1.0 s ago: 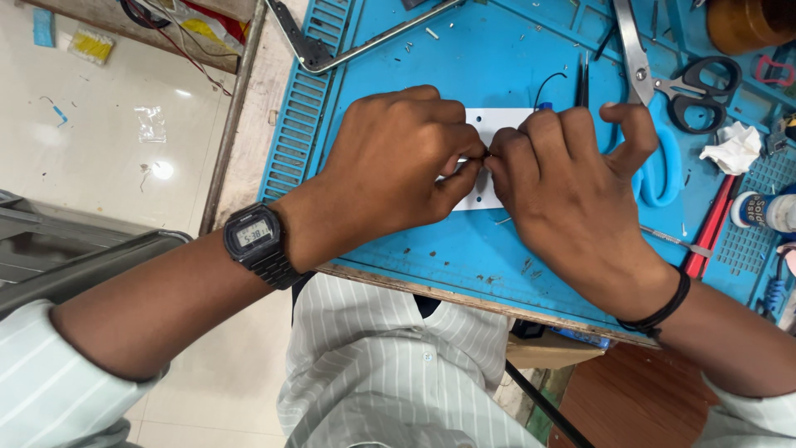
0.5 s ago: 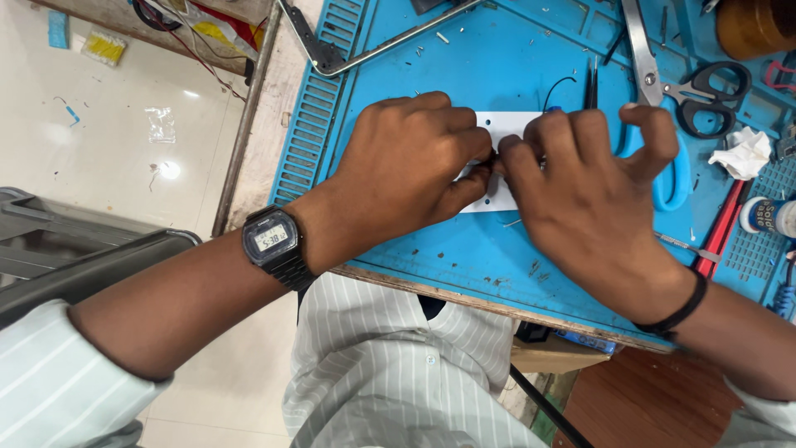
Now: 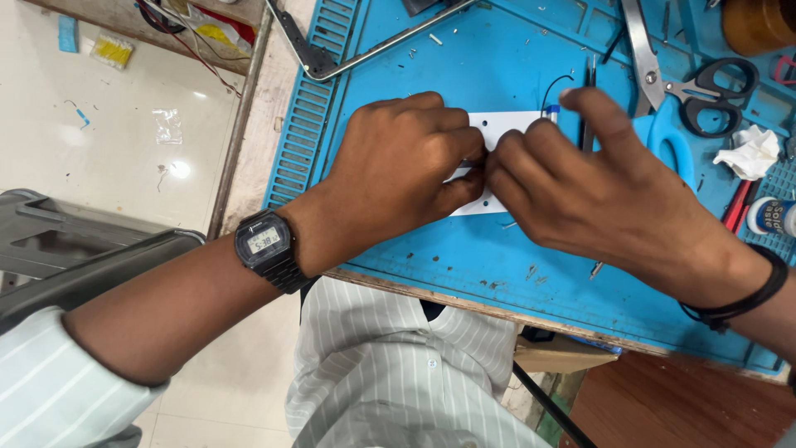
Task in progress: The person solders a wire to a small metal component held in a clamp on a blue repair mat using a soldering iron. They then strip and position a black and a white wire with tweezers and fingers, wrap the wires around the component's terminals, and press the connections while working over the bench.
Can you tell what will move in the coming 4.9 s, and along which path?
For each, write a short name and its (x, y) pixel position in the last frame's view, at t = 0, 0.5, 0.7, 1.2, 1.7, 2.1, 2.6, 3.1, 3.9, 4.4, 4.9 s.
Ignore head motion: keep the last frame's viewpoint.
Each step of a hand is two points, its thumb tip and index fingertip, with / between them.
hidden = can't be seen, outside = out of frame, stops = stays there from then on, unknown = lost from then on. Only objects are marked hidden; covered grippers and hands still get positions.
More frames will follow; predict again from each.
white plate with spring clamp and wired component: (485, 163) (481, 165) (477, 166) (476, 164) (489, 166) (480, 167) (487, 179) stops
black tweezers: (590, 85) (590, 85) (590, 85) (590, 85) (590, 85) (590, 85) (590, 85) (590, 85) (582, 108) (620, 119) (609, 123)
left hand: (475, 179)/(464, 163) (471, 178)/(458, 162) (471, 175)/(452, 159) (471, 171)/(453, 160) (467, 173)/(466, 155) (438, 172)/(443, 155) (429, 188)/(448, 150) (507, 93)/(514, 84) (494, 160)/(489, 147) (461, 191)/(477, 194) (473, 192)/(444, 190)
right hand: (535, 155)/(555, 165) (528, 160)/(562, 174) (531, 159)/(558, 171) (524, 165)/(533, 162) (640, 178)/(661, 135) (675, 173)/(677, 160) (571, 188)/(544, 163) (544, 158)/(554, 139) (529, 156)/(549, 132) (579, 154)/(585, 122) (573, 157)/(578, 127)

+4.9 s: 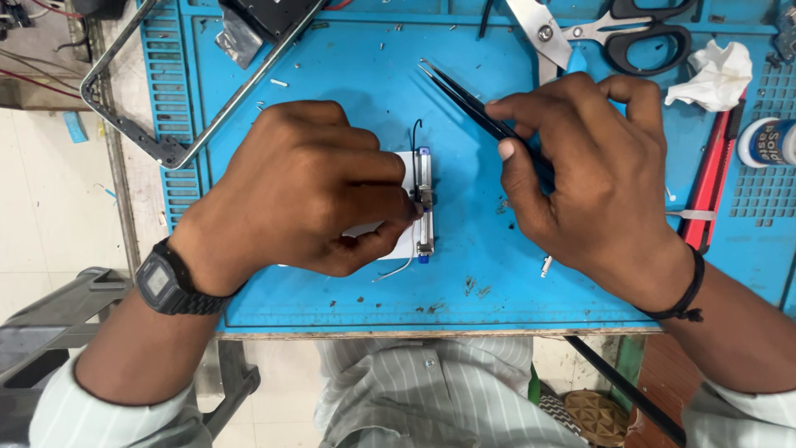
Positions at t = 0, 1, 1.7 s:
left hand: (402, 208)/(368, 218) (402, 211)/(389, 212) (408, 216)/(395, 196)

